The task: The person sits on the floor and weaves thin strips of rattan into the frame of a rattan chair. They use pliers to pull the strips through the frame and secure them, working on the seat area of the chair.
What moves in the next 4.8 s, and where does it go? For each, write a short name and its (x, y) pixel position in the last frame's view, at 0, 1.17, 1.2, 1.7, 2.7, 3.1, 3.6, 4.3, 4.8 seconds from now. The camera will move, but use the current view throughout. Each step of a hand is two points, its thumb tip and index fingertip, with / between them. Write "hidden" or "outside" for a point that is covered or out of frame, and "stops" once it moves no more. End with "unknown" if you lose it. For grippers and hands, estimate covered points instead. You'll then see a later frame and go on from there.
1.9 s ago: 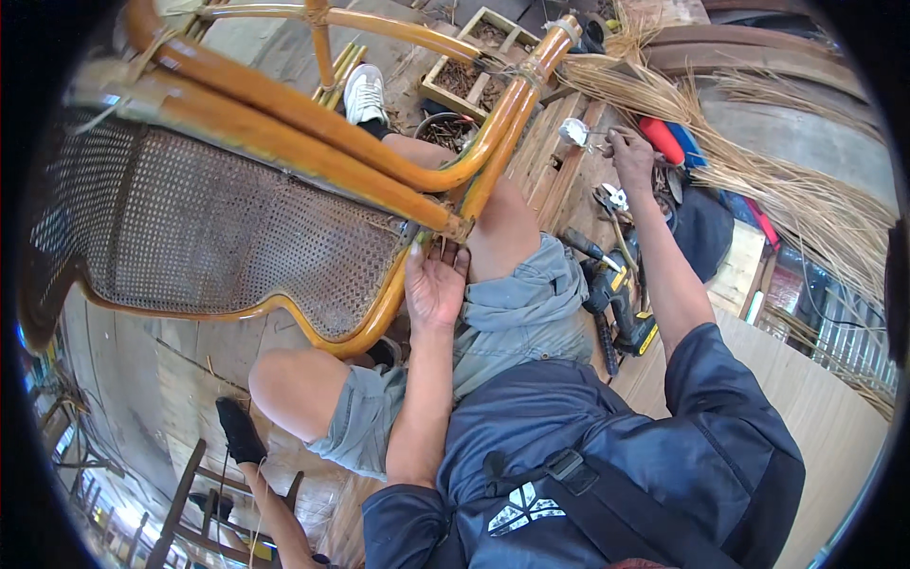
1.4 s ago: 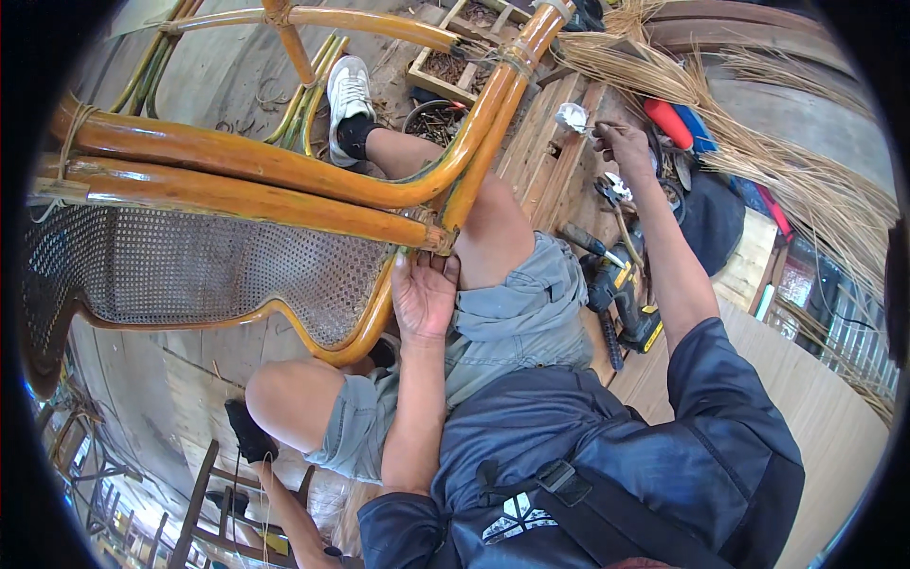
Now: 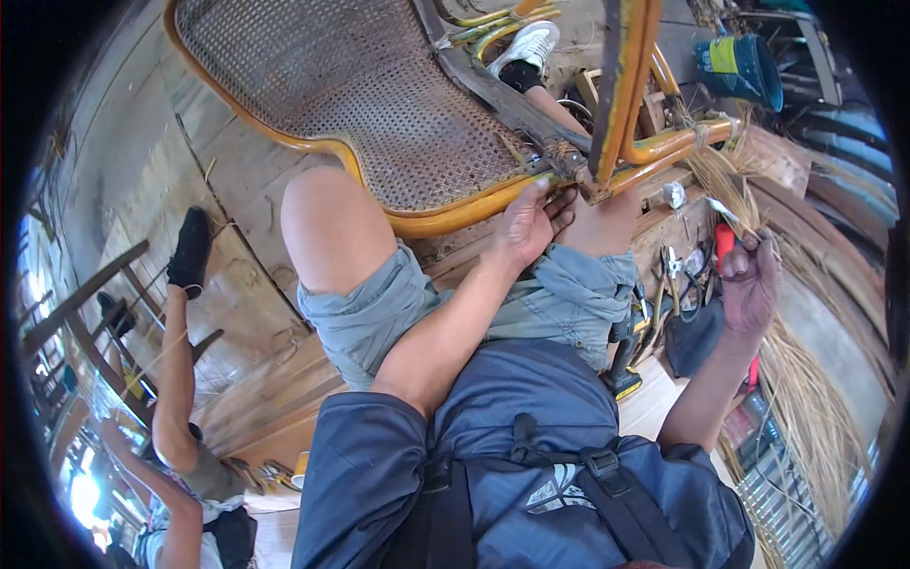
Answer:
thin glue applicator stick: (739, 228) (552, 149) (554, 149) (547, 144) (551, 141) (553, 142) (552, 144) (547, 142) (540, 140)
left hand: (544, 181)/(556, 175) (564, 179)/(574, 175) stops
right hand: (765, 247)/(753, 229) (553, 147)/(557, 142) (551, 146)/(556, 141) (540, 136)/(550, 132) (547, 135)/(557, 131) (559, 136)/(562, 132) (556, 133)/(559, 125) (543, 131)/(551, 127) (536, 119)/(553, 123)

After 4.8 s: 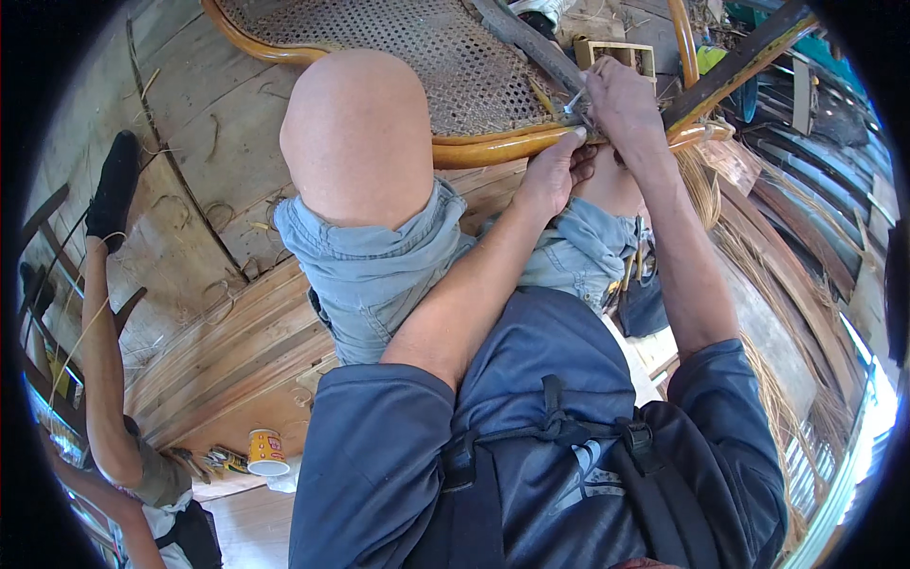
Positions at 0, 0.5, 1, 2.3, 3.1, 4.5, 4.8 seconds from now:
thin glue applicator stick: (579, 95) (578, 95) (757, 197) (653, 193) (688, 162) (588, 99) (578, 88)
left hand: (580, 133)/(585, 135) (580, 134)/(586, 138) (566, 129)/(570, 128) (562, 133)/(561, 128) (571, 134)/(577, 131) (581, 135)/(587, 137) (582, 136)/(587, 137)
right hand: (583, 74)/(594, 83) (579, 80)/(588, 81) (760, 203)/(756, 196) (666, 204)/(663, 201) (709, 175)/(698, 159) (588, 102)/(584, 101) (585, 95)/(583, 92)

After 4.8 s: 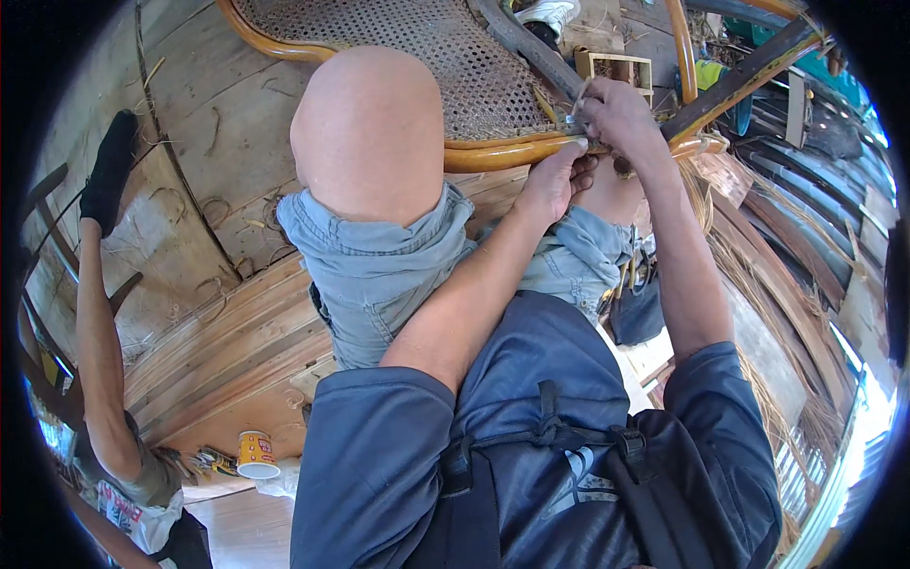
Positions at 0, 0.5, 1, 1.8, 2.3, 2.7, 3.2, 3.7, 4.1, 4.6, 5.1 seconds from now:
right hand: (587, 105)/(585, 102) (582, 94)/(589, 92) (586, 85)/(590, 91) (589, 104)/(587, 104) (585, 89)/(594, 97) (585, 87)/(595, 94) (588, 84)/(599, 98) (583, 84)/(594, 95) (585, 81)/(598, 93) (581, 83)/(593, 91) (588, 91)/(595, 94)

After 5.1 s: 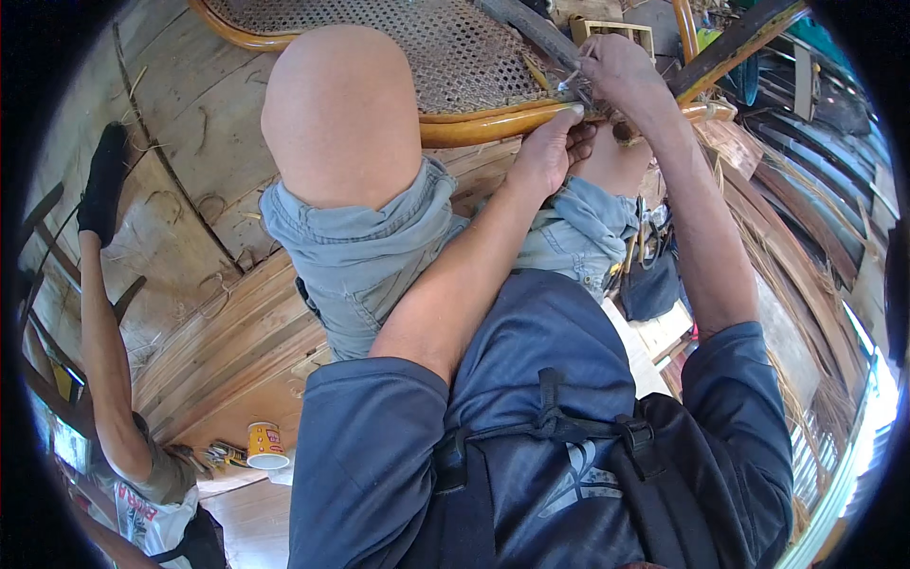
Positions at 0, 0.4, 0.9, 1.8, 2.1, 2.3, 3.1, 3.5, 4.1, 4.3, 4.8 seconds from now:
thin glue applicator stick: (574, 73) hidden hidden (598, 85) (609, 92) (605, 92) (603, 66) (600, 48) (617, 91) (625, 113) (818, 226)
short rattan piece: (138, 80) (138, 80) (138, 80) (138, 80) (135, 90) (143, 78) outside (582, 30) (535, 24) outside (576, 26)
left hand: (576, 111)/(583, 113) (584, 111)/(593, 118) (622, 166)/(615, 178) (173, 119)/(171, 128) (142, 112)/(137, 115) (151, 91)/(144, 93) outside (552, 52)/(554, 42) (509, 22)/(508, 18) outside (539, 46)/(533, 28)
right hand: (579, 57)/(588, 61) (583, 59)/(602, 65) (583, 49)/(589, 49) (602, 77)/(604, 80) (612, 86)/(614, 92) (611, 86)/(612, 94) (583, 60)/(580, 47) (581, 46)/(577, 36) (563, 51)/(576, 49) (630, 71)/(639, 67) (810, 226)/(815, 225)

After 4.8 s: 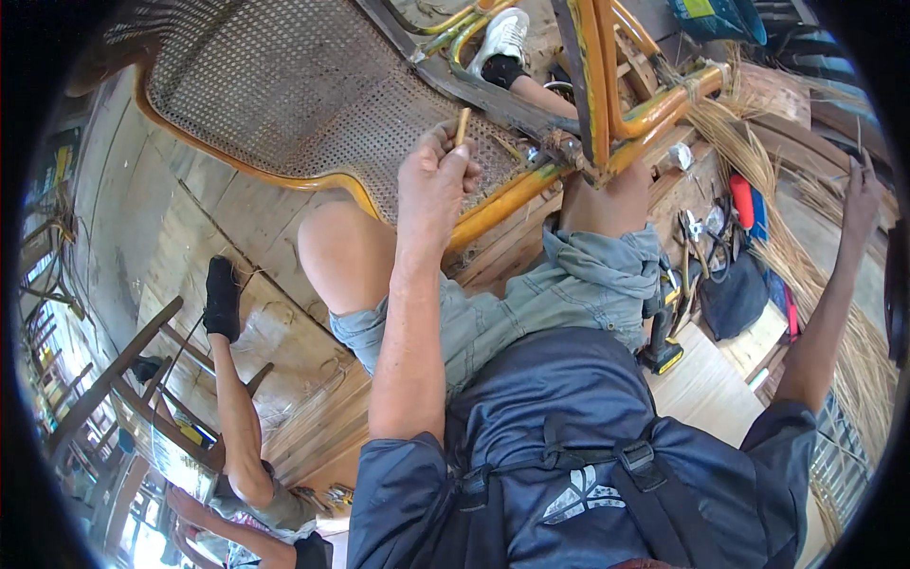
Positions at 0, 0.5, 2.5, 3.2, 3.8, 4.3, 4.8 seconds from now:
thin glue applicator stick: (862, 156) (810, 170) hidden hidden hidden hidden hidden
short rattan piece: (461, 131) (508, 156) (512, 160) (517, 143) hidden hidden hidden
left hand: (468, 147)/(466, 127) (495, 168)/(492, 156) (503, 171)/(502, 165) (508, 157)/(506, 153) (510, 165)/(508, 161) stops
right hand: (853, 163)/(859, 157) (810, 159)/(809, 165) (806, 121)/(804, 123) (804, 108)/(802, 109) (803, 109)/(802, 115) (802, 101)/(803, 111) (801, 115)/(799, 113)

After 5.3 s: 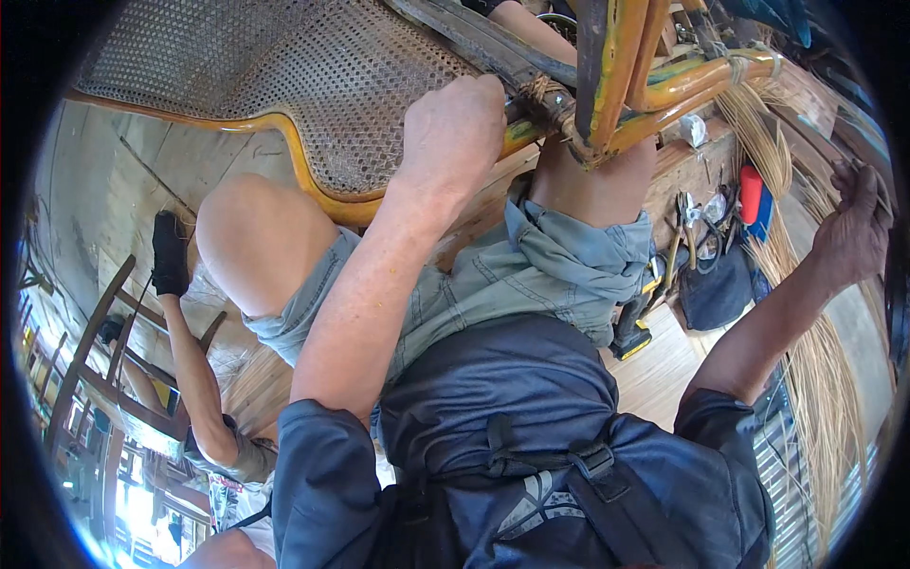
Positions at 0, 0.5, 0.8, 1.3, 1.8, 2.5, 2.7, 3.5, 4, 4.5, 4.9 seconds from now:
thin glue applicator stick: hidden hidden hidden hidden hidden hidden hidden (703, 152) (715, 164) (699, 170) (508, 91)
short rattan piece: hidden (481, 94) (476, 92) (477, 82) (486, 91) (478, 91) (495, 98) (456, 93) (465, 88) (477, 87) (460, 79)
left hand: (496, 107)/(484, 99) (496, 104)/(489, 94) (493, 97)/(480, 94) (495, 92)/(483, 92) (498, 97)/(484, 96) (492, 97)/(480, 96) (489, 104)/(484, 101) (480, 96)/(476, 96) (480, 97)/(472, 98) (489, 90)/(479, 95) (466, 74)/(465, 85)
right hand: (864, 174)/(860, 166) (860, 167)/(854, 158) (861, 167)/(855, 160) (858, 166)/(854, 159) (862, 168)/(856, 161) (861, 174)/(857, 167) (804, 165)/(806, 156) (716, 154)/(710, 149) (735, 175)/(728, 170) (751, 191)/(730, 155) (509, 80)/(510, 68)

